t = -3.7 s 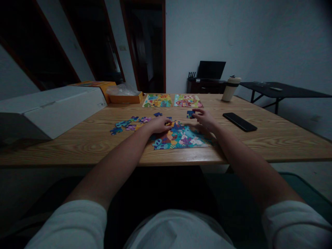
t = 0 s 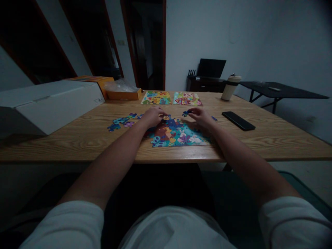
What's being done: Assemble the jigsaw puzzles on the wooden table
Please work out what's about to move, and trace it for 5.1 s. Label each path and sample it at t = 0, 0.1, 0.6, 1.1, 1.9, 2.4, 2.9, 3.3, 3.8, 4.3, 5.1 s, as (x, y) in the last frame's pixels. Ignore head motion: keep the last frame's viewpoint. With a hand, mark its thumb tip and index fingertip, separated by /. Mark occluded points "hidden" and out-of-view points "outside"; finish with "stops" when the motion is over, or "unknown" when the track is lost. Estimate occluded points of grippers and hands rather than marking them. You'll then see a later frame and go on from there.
blue patterned puzzle piece: (186, 113) (184, 115) (195, 110) (193, 124) (192, 122) (191, 123) (192, 127) (199, 125) (203, 121) hidden hidden
orange puzzle piece: (165, 116) (166, 116) (168, 115) (168, 116) (168, 116) (169, 116) (169, 117) (167, 109) (198, 116) (195, 120) (195, 120)
left hand: (163, 116)/(167, 116) (163, 117)/(167, 116) (164, 116)/(168, 114) (165, 117)/(169, 115) (165, 117)/(169, 115) (164, 118)/(169, 115) (164, 118)/(170, 115) (163, 110)/(165, 107) (194, 115)/(195, 115) (126, 123)/(125, 116) (137, 119)/(135, 114)
right hand: (189, 114)/(187, 111) (187, 115)/(185, 113) (200, 109)/(195, 108) (197, 121)/(193, 121) (193, 122)/(196, 120) (193, 123)/(191, 122) (192, 126)/(190, 126) (200, 128)/(199, 124) (202, 124)/(202, 122) (203, 119)/(203, 117) (199, 119)/(199, 118)

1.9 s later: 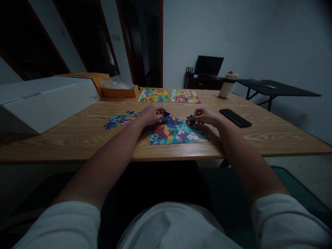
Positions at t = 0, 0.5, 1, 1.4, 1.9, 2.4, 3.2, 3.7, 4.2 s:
blue patterned puzzle piece: (190, 120) (189, 121) (190, 125) (197, 122) (201, 119) hidden hidden hidden hidden
orange puzzle piece: (166, 114) (166, 114) (166, 114) (164, 107) (196, 113) (193, 117) stops
left hand: (162, 115)/(166, 112) (162, 116)/(167, 113) (162, 116)/(167, 113) (160, 108)/(163, 105) (192, 113)/(193, 112) (123, 121)/(122, 114) (134, 117)/(132, 112) (134, 116)/(133, 113) (158, 102)/(154, 100)
right hand: (190, 120)/(194, 118) (191, 120)/(189, 119) (189, 123)/(187, 123) (198, 126)/(196, 122) (200, 121)/(199, 120) (201, 117)/(200, 115) (196, 117)/(196, 115) (196, 112)/(195, 113) (184, 111)/(182, 110)

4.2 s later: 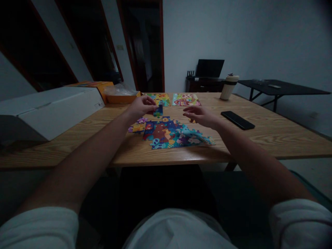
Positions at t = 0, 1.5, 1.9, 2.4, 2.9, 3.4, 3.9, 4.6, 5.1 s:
blue and teal puzzle piece: (158, 111) (209, 119) stops
teal puzzle piece: (111, 130) (111, 130) (111, 130) (111, 130) (111, 129) (111, 128) (136, 123) (178, 115) (182, 123)
left hand: (159, 107)/(155, 105) (175, 126)/(176, 126) (175, 127)/(177, 126) (155, 100)/(155, 99) (116, 134)/(114, 130) (113, 131)/(109, 125) unknown
right hand: (185, 115)/(183, 114) (202, 132)/(202, 132) (203, 133)/(200, 133) (210, 124)/(208, 123) (207, 125)/(205, 127) (208, 125)/(206, 125) (206, 126)/(204, 126) (184, 114)/(181, 114) (186, 122)/(184, 120)

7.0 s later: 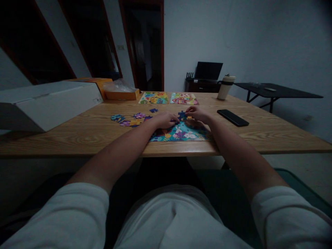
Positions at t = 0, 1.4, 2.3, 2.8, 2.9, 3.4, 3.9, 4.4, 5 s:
teal puzzle piece: (183, 116) (189, 123) hidden hidden hidden hidden hidden hidden hidden
orange and purple puzzle piece: (135, 122) (135, 122) (135, 122) (135, 122) (137, 123) (139, 121) (172, 111) (187, 119) (190, 121)
left hand: (175, 123)/(181, 122) (185, 132)/(188, 127) (168, 109)/(169, 106) unknown
right hand: (186, 115)/(186, 114) (194, 122)/(191, 122) (191, 116)/(195, 112) (196, 117)/(200, 115) (196, 116)/(200, 115) (196, 116)/(198, 115) (186, 113)/(183, 117) (187, 115)/(187, 117) (192, 122)/(192, 121)

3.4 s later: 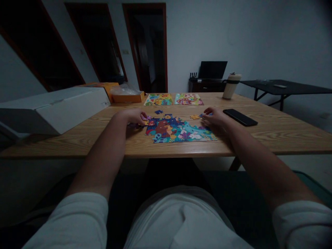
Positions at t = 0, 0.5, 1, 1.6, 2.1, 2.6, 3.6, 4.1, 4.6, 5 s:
orange and purple puzzle piece: (145, 122) (177, 112) (193, 120) (196, 121) (195, 123) hidden hidden hidden hidden hidden
purple puzzle piece: (131, 125) (131, 125) (131, 125) (131, 125) (131, 125) (131, 125) (135, 120) (136, 117) (192, 113) (201, 123)
left hand: (145, 126)/(147, 119) (173, 117)/(177, 118) (170, 120)/(171, 115) (167, 124)/(167, 121) (167, 124)/(167, 121) (185, 126)/(188, 121) unknown
right hand: (201, 116)/(203, 115) (191, 113)/(188, 117) (192, 116)/(192, 117) (197, 122)/(197, 121) (194, 124)/(194, 124) (195, 124)/(192, 124) (207, 112)/(204, 107) (204, 112)/(202, 108) (193, 115)/(191, 116) (204, 121)/(200, 118)

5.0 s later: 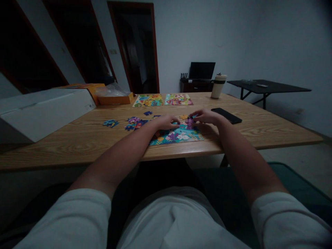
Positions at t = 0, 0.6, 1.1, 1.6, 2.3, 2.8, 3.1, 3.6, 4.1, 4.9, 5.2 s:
purple puzzle piece: (190, 123) (191, 120) (200, 116) (194, 121) hidden hidden hidden (198, 120) (198, 117) (183, 123) (182, 123)
pink and purple puzzle piece: (133, 120) (133, 120) (133, 120) (133, 120) (162, 110) (179, 119) (180, 123) (179, 125) stops
left hand: (179, 127)/(181, 125) (180, 127)/(181, 124) (178, 131)/(178, 126) (128, 119)/(125, 112) (163, 115)/(162, 113) (174, 121)/(177, 115) (179, 125)/(181, 125) (180, 130)/(180, 125) (176, 130)/(177, 127) stops
right hand: (194, 121)/(190, 118) (195, 120)/(191, 118) (202, 111)/(201, 114) (195, 122)/(197, 121) (184, 112)/(183, 112) (180, 118)/(179, 116) (182, 120)/(182, 120) (199, 123)/(198, 122) (196, 121)/(197, 116) (184, 126)/(182, 123) (182, 127)/(181, 123)

